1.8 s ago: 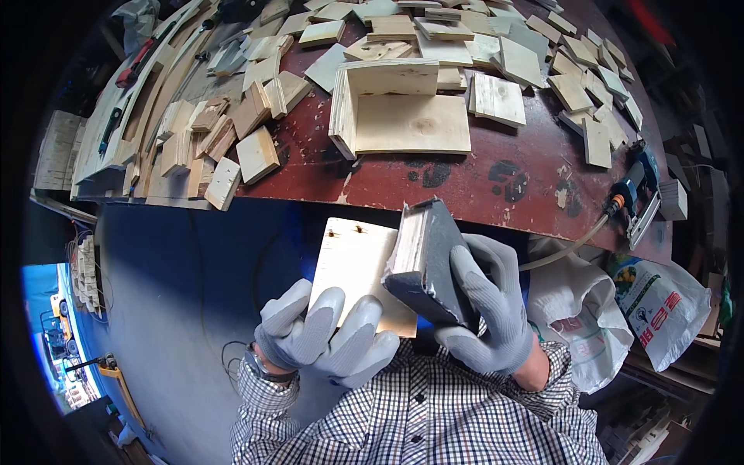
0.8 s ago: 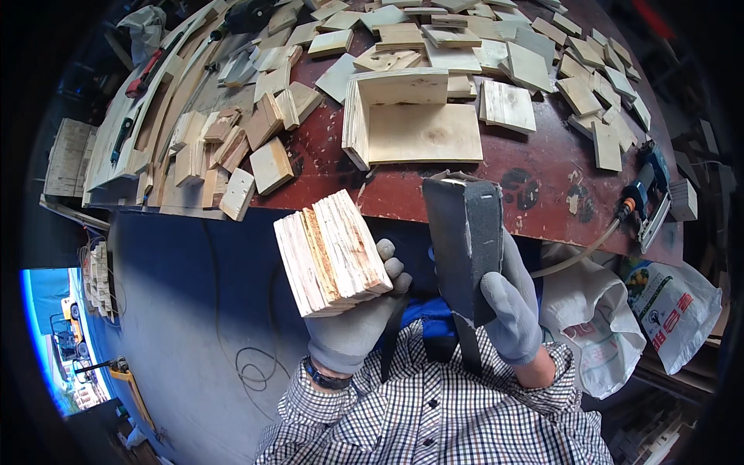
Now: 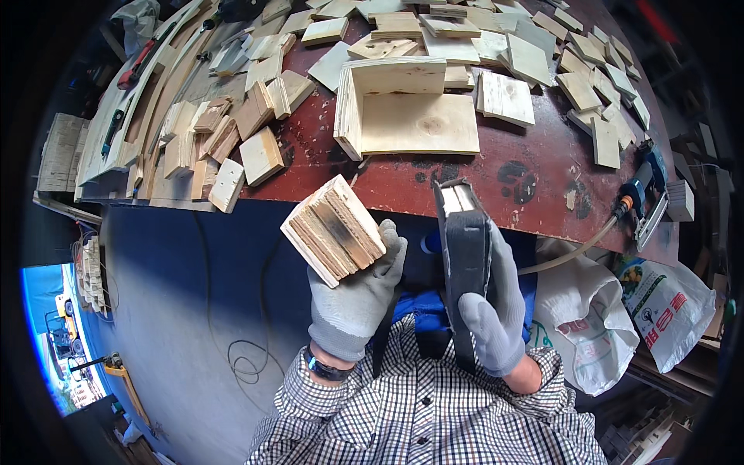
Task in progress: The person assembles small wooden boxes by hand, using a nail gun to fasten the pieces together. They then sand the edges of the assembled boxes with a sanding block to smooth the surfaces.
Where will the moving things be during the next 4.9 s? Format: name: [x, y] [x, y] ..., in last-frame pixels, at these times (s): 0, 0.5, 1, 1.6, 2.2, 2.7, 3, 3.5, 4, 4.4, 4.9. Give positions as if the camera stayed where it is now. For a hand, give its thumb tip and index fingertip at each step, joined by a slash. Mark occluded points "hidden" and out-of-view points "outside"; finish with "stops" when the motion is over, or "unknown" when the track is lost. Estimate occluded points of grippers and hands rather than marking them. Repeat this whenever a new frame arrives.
layered plywood block: [332, 231] [326, 240] [368, 245] [530, 292] [535, 299] [504, 292] [473, 283] [447, 296] [420, 243] [412, 238] [359, 214]
dark sanding block: [465, 258] [425, 266] [537, 160] [537, 160] [537, 160] [537, 160] [537, 160] [537, 160] [547, 149] [494, 188] [474, 281]
left hand: [318, 239]/[360, 220] [309, 243]/[349, 230] [319, 247]/[357, 230] [522, 323]/[498, 238] [517, 312]/[510, 246] [462, 271]/[471, 230] [496, 293]/[461, 214] [433, 371]/[457, 223] [452, 288]/[374, 193] [444, 282]/[371, 200] [403, 253]/[312, 189]
right hand: [458, 305]/[477, 225] [433, 322]/[450, 247] [460, 251]/[500, 171] [549, 330]/[557, 257] [578, 296]/[538, 263] [484, 307]/[511, 263] [460, 309]/[504, 251] [467, 262]/[448, 270] [537, 186]/[564, 137] [489, 226]/[513, 169] [471, 337]/[494, 270]

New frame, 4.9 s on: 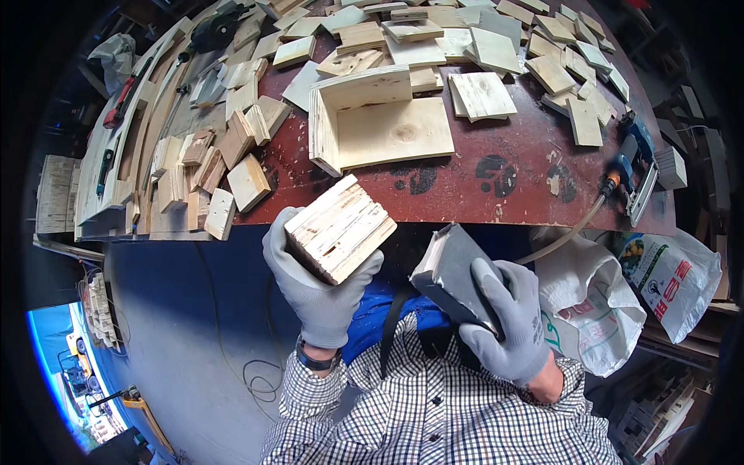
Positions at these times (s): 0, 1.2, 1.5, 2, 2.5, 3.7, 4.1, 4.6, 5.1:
layered plywood block: [338, 230] [371, 264] [331, 260] [345, 229] [352, 271] [346, 265] [341, 255] [379, 262] [355, 259]
dark sanding block: [456, 279] [380, 173] [375, 234] [392, 260] [365, 216] [366, 210] [389, 212] [438, 138] [409, 207]
left hand: [386, 261]/[291, 214] [414, 276]/[338, 233] [382, 265]/[302, 225] [386, 256]/[316, 217] [393, 269]/[329, 229] [392, 258]/[318, 216] [400, 265]/[303, 211] [402, 281]/[344, 246] [386, 287]/[366, 282]
right hand: [462, 333]/[474, 266] [391, 239]/[403, 155] [392, 292]/[395, 218] [400, 317]/[400, 248] [377, 275]/[380, 200] [379, 276]/[389, 191] [409, 278]/[407, 195] [444, 191]/[461, 117] [431, 272]/[434, 181]

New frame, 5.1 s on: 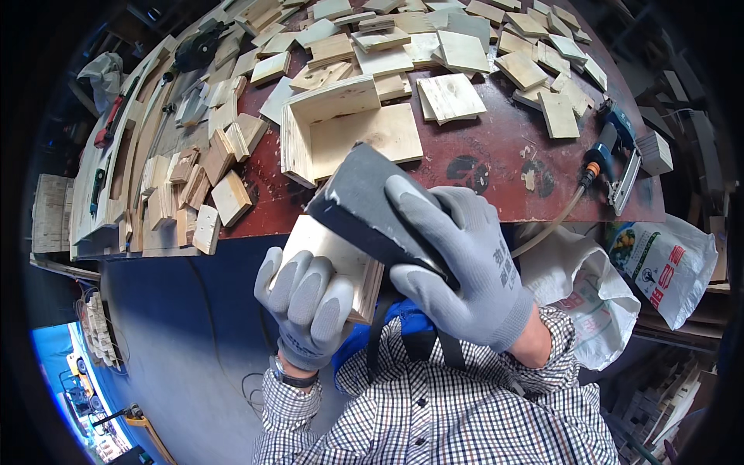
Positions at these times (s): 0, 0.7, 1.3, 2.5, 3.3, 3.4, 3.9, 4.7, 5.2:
layered plywood block: [332, 265] [321, 263] [325, 263] [332, 296] [308, 255] [306, 251] [274, 250] [293, 282] [276, 283]
dark sanding block: [378, 212] [417, 223] [426, 212] [336, 239] [404, 308] [430, 250] [403, 291] [408, 244] [410, 255]
left hand: [366, 292]/[342, 287] [349, 300]/[347, 301] [351, 300]/[353, 303] [337, 282]/[318, 269] [340, 273]/[297, 261] [339, 270]/[295, 262] [313, 280]/[237, 239] [233, 302]/[266, 240] [238, 276]/[276, 229]
right hand: [403, 275]/[401, 185] [433, 267]/[431, 198] [442, 265]/[446, 192] [367, 303]/[365, 209] [428, 360]/[412, 296] [441, 316]/[452, 235] [427, 343]/[420, 270] [428, 264]/[413, 224] [426, 284]/[423, 220]

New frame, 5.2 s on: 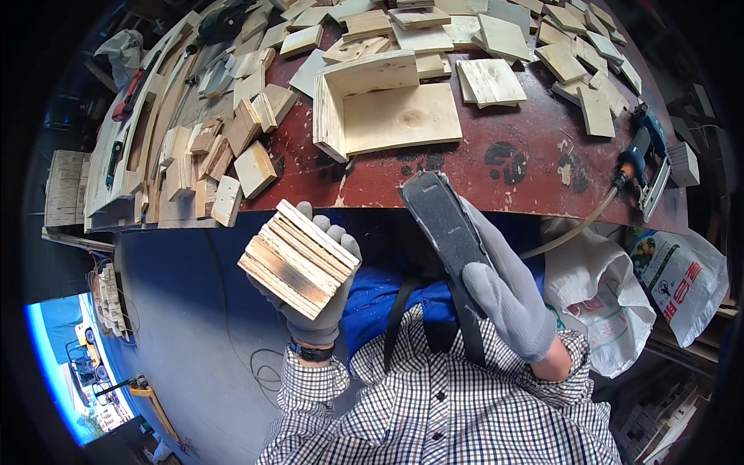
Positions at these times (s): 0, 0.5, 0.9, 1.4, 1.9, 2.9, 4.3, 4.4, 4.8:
layered plywood block: [299, 259] [306, 248] [321, 274] [343, 251] [366, 252] [383, 242] [365, 243] [366, 241] [360, 244]
dark sanding block: [445, 238] [407, 305] [339, 219] [399, 197] [431, 196] [468, 204] [467, 207] [463, 215] [470, 128]
left hand: [258, 250]/[302, 204] [292, 240]/[333, 212] [336, 270]/[361, 227] [322, 248]/[359, 224] [342, 259]/[341, 224] [314, 233]/[377, 215] [335, 246]/[384, 223] [336, 246]/[385, 223] [334, 242]/[391, 229]
right hand: [461, 270]/[459, 203] [435, 363]/[422, 280] [376, 282]/[368, 191] [425, 233]/[420, 162] [451, 259]/[459, 169] [479, 263]/[489, 190] [482, 247]/[489, 173] [477, 260]/[483, 185] [462, 226]/[468, 126]

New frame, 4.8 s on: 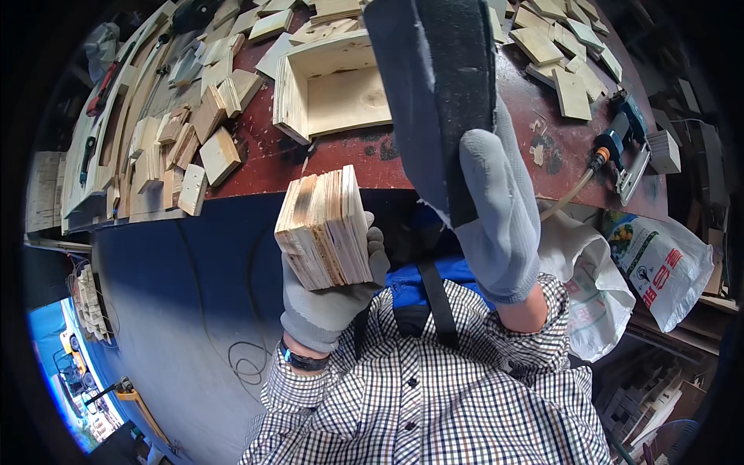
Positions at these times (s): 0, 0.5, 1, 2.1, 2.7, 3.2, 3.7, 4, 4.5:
layered plywood block: [324, 228] [327, 231] [299, 230] [316, 203] [283, 204] [292, 199] [293, 194] [283, 199] [307, 216]
dark sanding block: [435, 99] [382, 173] [377, 217] [403, 184] [416, 183] [411, 191] [401, 202] [350, 236] [358, 192]
left hand: [298, 226]/[357, 211] [286, 246]/[318, 209] [256, 253]/[272, 217] [270, 243]/[310, 198] [237, 248]/[305, 188] [247, 239]/[318, 189] [260, 232]/[322, 190] [277, 230]/[337, 197] [290, 228]/[342, 198]
right hand: [425, 203]/[433, 99] [405, 200]/[396, 147] [387, 258]/[392, 190] [423, 216]/[414, 163] [432, 217]/[427, 161] [398, 249]/[418, 172] [392, 259]/[405, 181] [364, 298]/[382, 211] [379, 260]/[369, 186]

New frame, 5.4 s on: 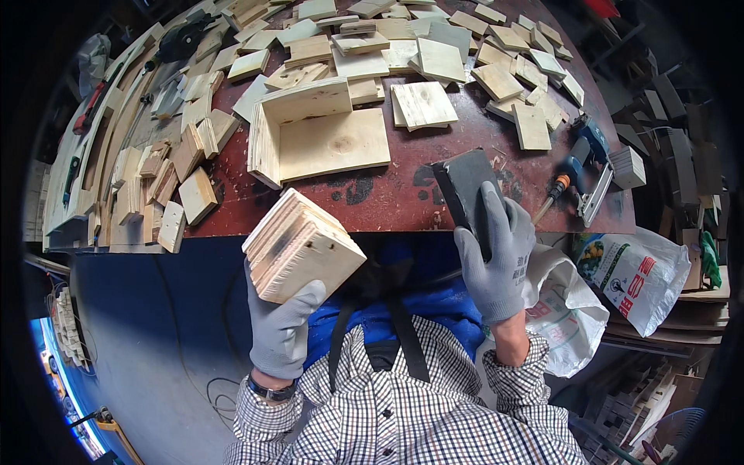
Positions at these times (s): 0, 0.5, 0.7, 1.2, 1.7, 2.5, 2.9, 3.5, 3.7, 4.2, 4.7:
layered plywood block: [301, 246] [341, 266] [351, 260] [462, 274] [548, 322] hidden hidden hidden hidden hidden hidden
dark sanding block: [467, 195] [456, 178] [464, 178] stops
open white woven sack: [565, 308] [565, 308] [565, 308] [565, 308] [565, 308] [552, 308] [550, 305] [540, 304] [543, 304] [529, 304] [536, 305]
left hand: [316, 285]/[285, 238] [350, 297]/[341, 287] [345, 297]/[353, 286] [346, 258]/[350, 223] [322, 203]/[319, 195] [311, 205]/[313, 192] [304, 205]/[306, 190] [304, 205]/[305, 188] [305, 203]/[307, 187] [307, 206]/[313, 191] [311, 208]/[315, 192]
right hand: [460, 237]/[487, 190] [439, 230]/[463, 174] [361, 335]/[392, 230] [449, 309]/[506, 256] [544, 329]/[569, 313] [551, 294]/[572, 268] [527, 305]/[535, 277] [537, 304]/[542, 288] [541, 296]/[545, 284] [529, 282]/[538, 271] [506, 328]/[512, 325]

